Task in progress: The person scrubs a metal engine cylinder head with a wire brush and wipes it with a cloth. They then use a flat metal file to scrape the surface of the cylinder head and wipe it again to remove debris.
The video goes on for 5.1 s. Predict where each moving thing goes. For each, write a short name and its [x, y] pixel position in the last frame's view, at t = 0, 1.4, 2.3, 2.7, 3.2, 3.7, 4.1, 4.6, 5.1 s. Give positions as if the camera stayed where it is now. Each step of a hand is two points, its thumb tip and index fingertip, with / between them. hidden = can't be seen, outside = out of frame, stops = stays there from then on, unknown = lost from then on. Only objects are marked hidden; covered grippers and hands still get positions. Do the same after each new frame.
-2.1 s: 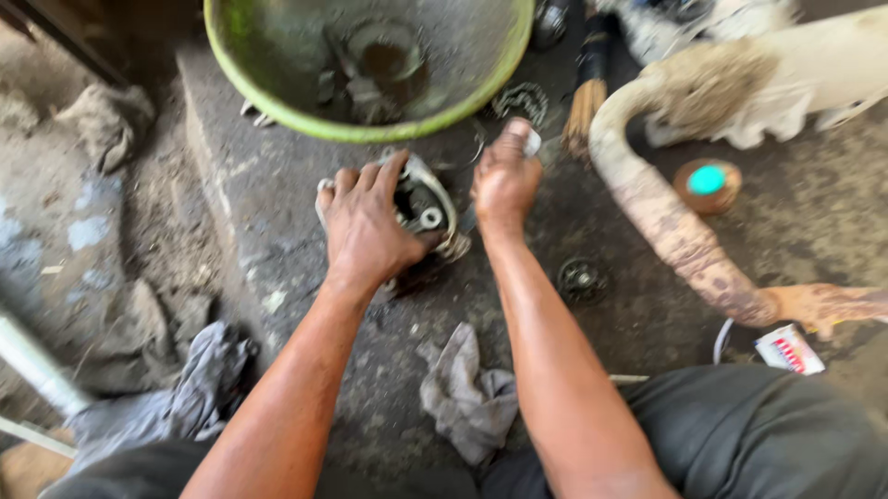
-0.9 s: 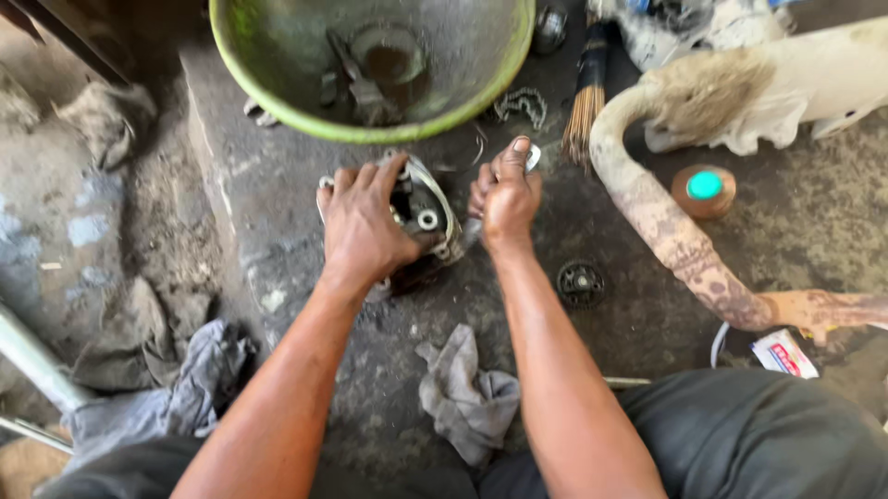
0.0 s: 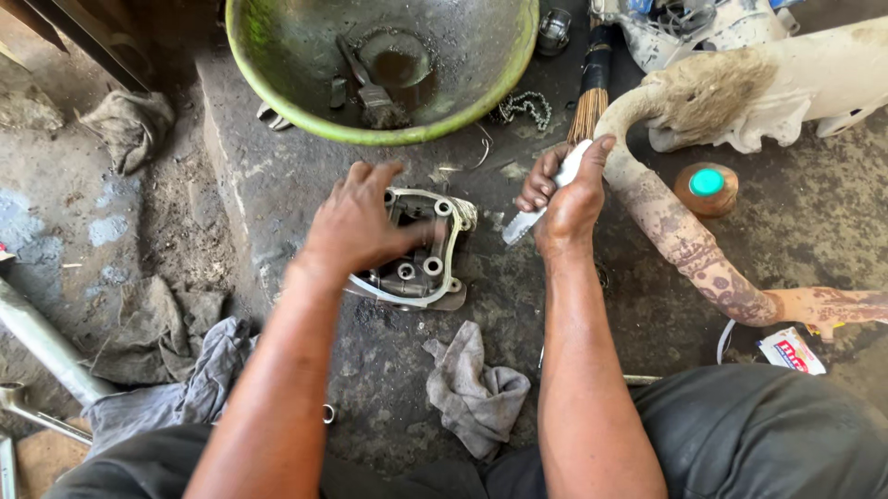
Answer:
metal engine cylinder head: [405, 249] [426, 237] [430, 241] [423, 243] [418, 250] [414, 248] [400, 239] [396, 244] [410, 238]
flat metal file: [549, 191] [515, 197] [505, 228] [509, 216] [502, 221] [496, 222] [515, 316] [507, 272] [466, 252]
left hand: [444, 238]/[394, 160] [443, 282]/[435, 185] [444, 282]/[435, 192] [440, 282]/[437, 192] [436, 290]/[434, 203] [414, 294]/[425, 198] [391, 274]/[407, 186] [378, 278]/[394, 179] [408, 279]/[426, 190]
right hand: [618, 137]/[555, 166] [576, 155]/[533, 177] [573, 186]/[530, 209] [580, 181]/[538, 204] [570, 186]/[527, 205] [506, 137]/[489, 170] [531, 321]/[519, 306] [519, 277]/[509, 273] [482, 271]/[467, 241]

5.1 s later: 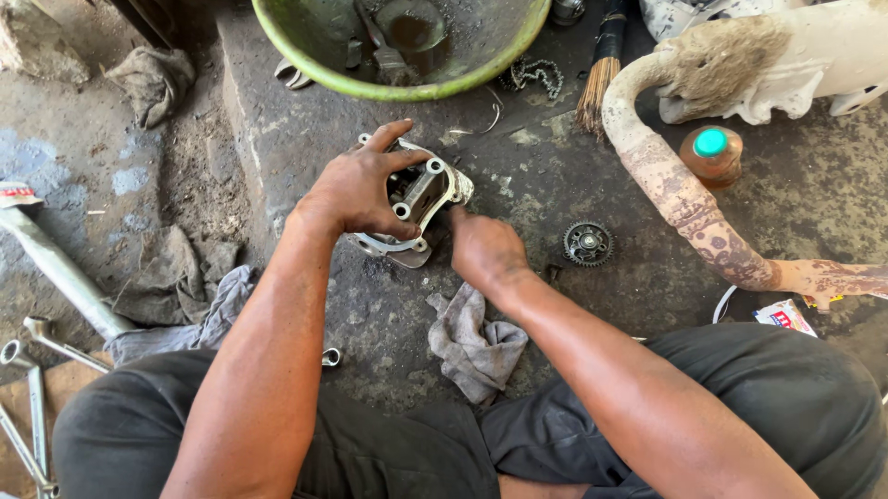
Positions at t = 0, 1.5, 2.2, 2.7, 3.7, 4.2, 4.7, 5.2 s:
right hand: [474, 239]/[462, 212] [475, 261]/[469, 258] [465, 259]/[462, 258] [476, 258]/[467, 248] [455, 235]/[468, 241] [481, 233]/[498, 241] [463, 244]/[478, 259] [468, 238]/[482, 261]

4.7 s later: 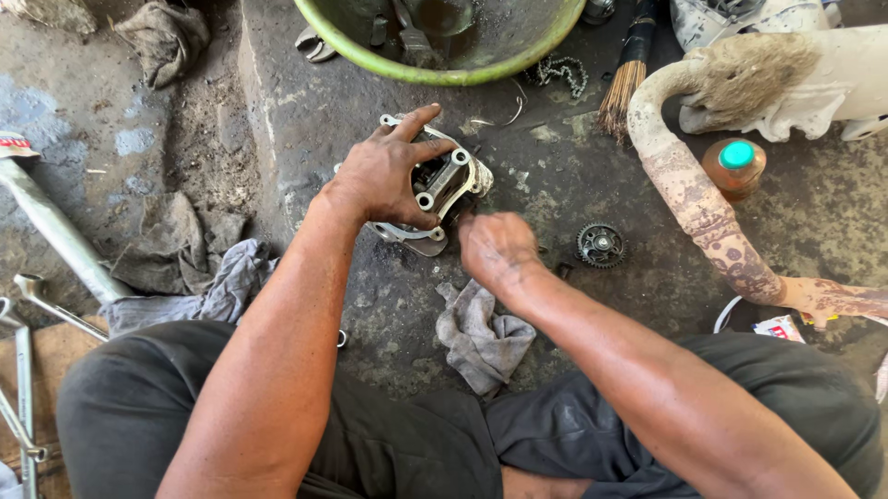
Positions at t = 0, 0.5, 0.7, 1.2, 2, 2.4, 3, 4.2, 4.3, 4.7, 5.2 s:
metal engine cylinder head: [427, 186] [429, 184] [429, 183] [429, 180] [432, 177] [427, 181] [418, 156] [518, 225] [516, 224] [521, 121] [493, 137]
flat metal file: hidden hidden hidden hidden hidden [491, 207] [481, 193] [594, 158] [586, 153] [638, 12] [579, 122]
left hand: [426, 227]/[451, 146] [428, 227]/[453, 146] [426, 224]/[454, 145] [423, 224]/[453, 143] [431, 223]/[456, 136] [429, 229]/[445, 124] [416, 168]/[392, 93] [512, 313]/[530, 297] [508, 300]/[525, 293] [492, 225]/[517, 220] [491, 225]/[526, 233]
right hand: [485, 227]/[498, 243] [490, 222]/[501, 245] [489, 237]/[495, 250] [475, 239]/[480, 243] [475, 241]/[473, 224] [504, 231]/[510, 229] [511, 209]/[502, 200] [572, 160]/[568, 195] [567, 153]/[565, 190] [593, 29]/[599, 99] [567, 126]/[591, 138]

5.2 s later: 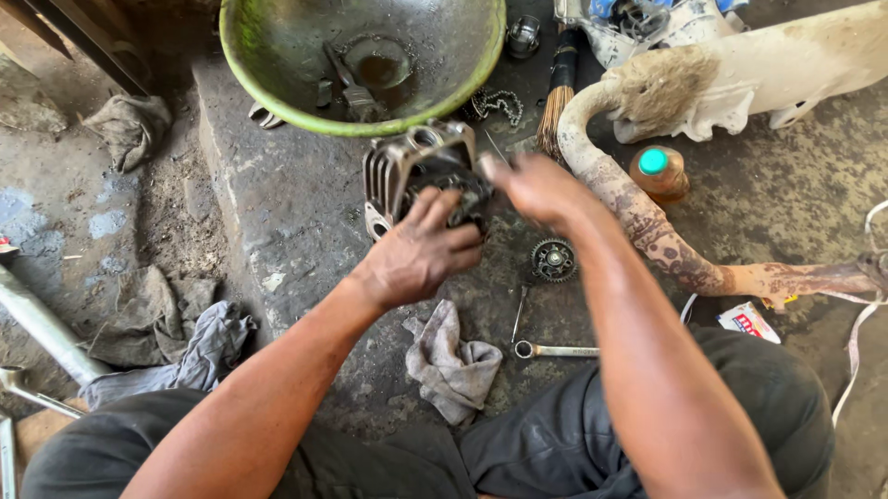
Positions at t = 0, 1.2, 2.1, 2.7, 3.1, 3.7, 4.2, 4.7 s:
metal engine cylinder head: [425, 177] [400, 215] [397, 215] [395, 212] [394, 210] [360, 223] [371, 207] [366, 215]
flat metal file: [499, 152] [520, 276] stops
small grey wiping cloth: [451, 363] [492, 292] [466, 306] [434, 259] [453, 290] [519, 194] [371, 180] [300, 238]
left hand: [437, 258]/[471, 261] [406, 239]/[403, 205] [408, 239]/[404, 207] [407, 242]/[401, 206] [420, 232]/[337, 170] [326, 209]/[341, 179] [310, 219]/[360, 187] [315, 221]/[361, 191]
right hand: [489, 158]/[520, 164] [438, 301]/[435, 260] [429, 286]/[429, 242] [444, 295]/[449, 265] [454, 267]/[443, 233] [526, 178]/[527, 116] [335, 295]/[334, 262] [341, 304]/[300, 262]

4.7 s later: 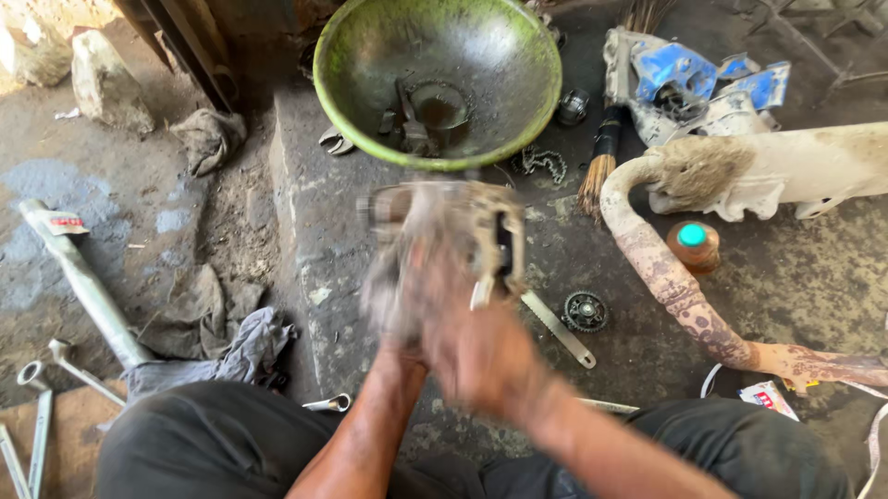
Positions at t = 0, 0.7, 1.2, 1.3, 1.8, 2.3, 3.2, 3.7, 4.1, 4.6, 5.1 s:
metal engine cylinder head: [444, 252] [444, 236] [438, 247] [442, 248] [432, 246] [420, 231] [445, 248] [446, 242] [465, 238] [454, 243] [454, 233]
small grey wiping cloth: [409, 263] [600, 186] [605, 189] [541, 161] [501, 169] [564, 244] [537, 226] [507, 210] [402, 213] [588, 294] [394, 276]
left hand: [400, 251]/[442, 231] [401, 233]/[439, 214] [402, 238]/[444, 219] [400, 240]/[445, 221] [396, 237]/[438, 215] [393, 244]/[439, 219] [404, 241]/[452, 218] [404, 240]/[451, 217] [397, 239]/[444, 213] stops
right hand: [428, 327]/[397, 283] [605, 184]/[598, 161] [639, 207]/[625, 159] [559, 220]/[537, 180] [504, 234]/[506, 207] [515, 258]/[506, 263] [510, 230]/[525, 255] [438, 188]/[428, 187] [359, 232]/[363, 224] [606, 265]/[587, 280] [396, 346]/[370, 283]

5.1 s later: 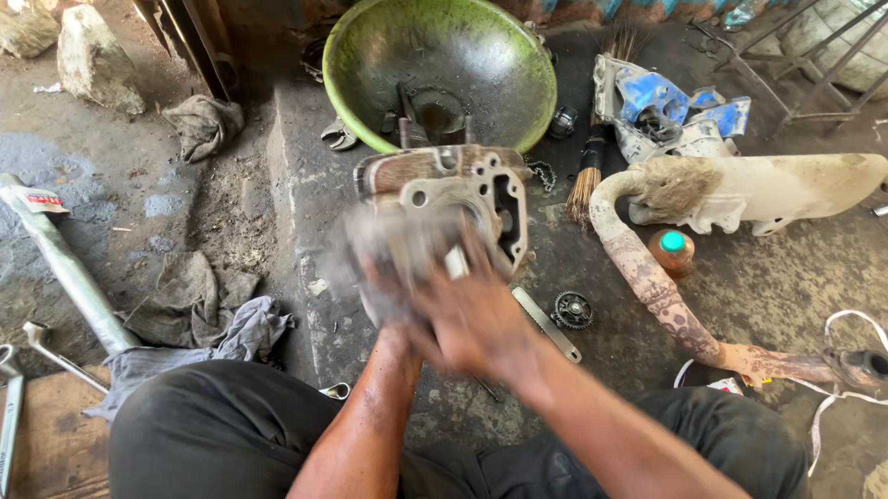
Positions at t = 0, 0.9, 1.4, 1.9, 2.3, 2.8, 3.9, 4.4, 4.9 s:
metal engine cylinder head: [444, 222] [454, 242] [456, 244] [448, 236] [411, 231] [420, 227] [403, 226] [420, 228] [415, 227]
flat metal file: [547, 324] [547, 324] [547, 324] [547, 324] [547, 324] [547, 324] [547, 324] [543, 315] [492, 335]
small grey wiping cloth: [395, 256] [541, 123] [553, 170] [539, 173] [474, 165] [469, 202] [458, 195] [479, 395] [479, 395]
left hand: [389, 233]/[433, 210] [407, 222]/[452, 205] [406, 227]/[449, 206] [404, 226]/[446, 207] [402, 222]/[446, 203] [391, 225]/[434, 205] [387, 219]/[430, 198] [391, 232]/[433, 212] [385, 239]/[425, 221]
right hand: [395, 324]/[373, 262] [582, 63]/[558, 101] [524, 118]/[514, 133] [539, 165]/[543, 158] [463, 203]/[457, 174] [403, 276]/[363, 248] [430, 227]/[434, 172] [528, 293]/[539, 277] [492, 351]/[492, 315]

